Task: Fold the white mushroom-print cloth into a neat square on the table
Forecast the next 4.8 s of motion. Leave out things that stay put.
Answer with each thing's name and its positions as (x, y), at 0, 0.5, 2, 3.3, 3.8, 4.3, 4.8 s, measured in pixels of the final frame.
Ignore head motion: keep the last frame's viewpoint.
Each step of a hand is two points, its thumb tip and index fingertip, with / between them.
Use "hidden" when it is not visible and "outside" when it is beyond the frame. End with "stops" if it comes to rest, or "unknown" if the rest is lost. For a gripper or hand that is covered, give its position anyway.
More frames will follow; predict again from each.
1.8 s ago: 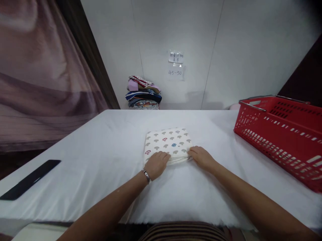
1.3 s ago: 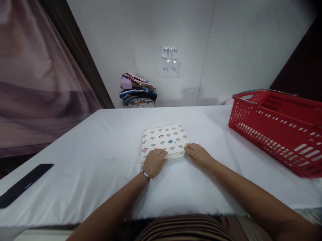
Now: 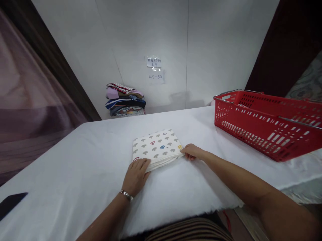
white mushroom-print cloth: (156, 149) (156, 151) (171, 157) (176, 172) stops
left hand: (148, 171)/(152, 161) (136, 175)/(147, 162) (124, 139)/(124, 128) (154, 157)/(153, 158) (154, 154)/(152, 150) (153, 152)/(151, 155) (150, 151)/(149, 155)
right hand: (181, 153)/(184, 154) (179, 150)/(180, 152) (187, 112)/(183, 113) (174, 143)/(171, 143) (174, 143)/(171, 143) (172, 141)/(171, 143) (170, 141)/(169, 143)

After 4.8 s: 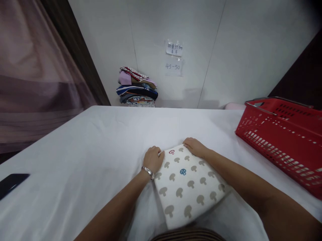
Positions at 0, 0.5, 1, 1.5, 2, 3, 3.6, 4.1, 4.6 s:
white mushroom-print cloth: (187, 181) (187, 181) (184, 181) (184, 175) (187, 176) (199, 160) stops
left hand: (162, 152)/(160, 156) (180, 163)/(174, 150) (175, 160)/(173, 150) (174, 159)/(173, 151) (166, 151)/(163, 155) (179, 160)/(177, 153) (175, 178)/(183, 170) (185, 174)/(185, 169) (187, 169)/(185, 156)
right hand: (185, 145)/(183, 146) (183, 145)/(179, 142) (177, 156)/(175, 144) (190, 151)/(190, 142) (217, 170)/(217, 173) (214, 172)/(209, 164) (226, 192)/(221, 173) (221, 185)/(217, 164) (175, 145)/(176, 135)

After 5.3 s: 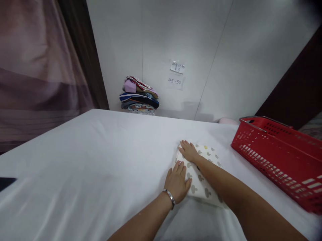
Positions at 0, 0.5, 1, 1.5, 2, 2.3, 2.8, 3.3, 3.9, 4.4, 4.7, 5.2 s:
white mushroom-print cloth: (201, 171) (201, 169) (204, 172) (208, 173) (206, 175) (204, 176) (204, 177) (198, 177) stops
left hand: (191, 179)/(187, 167) (188, 173)/(182, 160) (186, 161)/(180, 164) (193, 167)/(189, 173) (192, 171)/(186, 169) (185, 171)/(186, 176) (177, 168)/(181, 174) (178, 165)/(178, 166) (178, 167)/(177, 165) stops
right hand: (179, 148)/(179, 143) (217, 163)/(220, 156) (222, 171)/(214, 165) (228, 173)/(219, 162) (225, 171)/(215, 157) (217, 169)/(214, 156) (187, 173)/(188, 175) (185, 170)/(186, 174) (187, 163)/(188, 167) (182, 166)/(183, 170) (179, 158)/(183, 163) (176, 158)/(177, 160)

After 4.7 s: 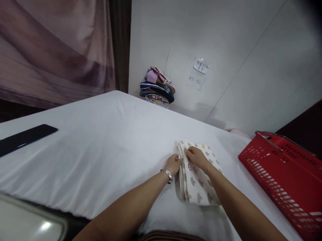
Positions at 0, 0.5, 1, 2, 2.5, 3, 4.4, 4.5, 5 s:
white mushroom-print cloth: (201, 171) (200, 172) (200, 172) (197, 172) (196, 158) (187, 150) (189, 150) stops
left hand: (182, 159)/(182, 157) (181, 159)/(181, 158) (186, 160)/(182, 156) (184, 161)/(182, 155) (181, 143)/(178, 137) (172, 145)/(170, 145) (171, 158)/(168, 161) (169, 158)/(166, 161) (175, 152)/(170, 155)
right hand: (185, 150)/(187, 156) (182, 150)/(182, 152) (189, 160)/(185, 151) (207, 153)/(208, 147) (214, 156)/(219, 151) (204, 157)/(205, 151) (175, 166)/(172, 158) (180, 163)/(178, 156) (183, 162)/(181, 157)

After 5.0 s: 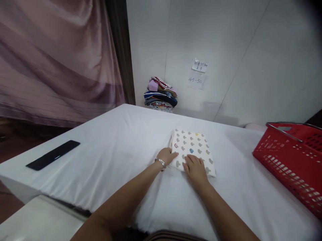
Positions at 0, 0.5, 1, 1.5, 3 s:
white mushroom-print cloth: (192, 151) (192, 151) (192, 151) (192, 151) (199, 162)
left hand: (177, 154)/(172, 157) (177, 145)/(173, 148) (184, 148)/(181, 139) (183, 148)/(179, 141) (185, 151)/(184, 155)
right hand: (185, 163)/(184, 158) (186, 164)/(184, 159) (185, 165)/(183, 159) (195, 146)/(198, 141) (210, 156)/(208, 156)

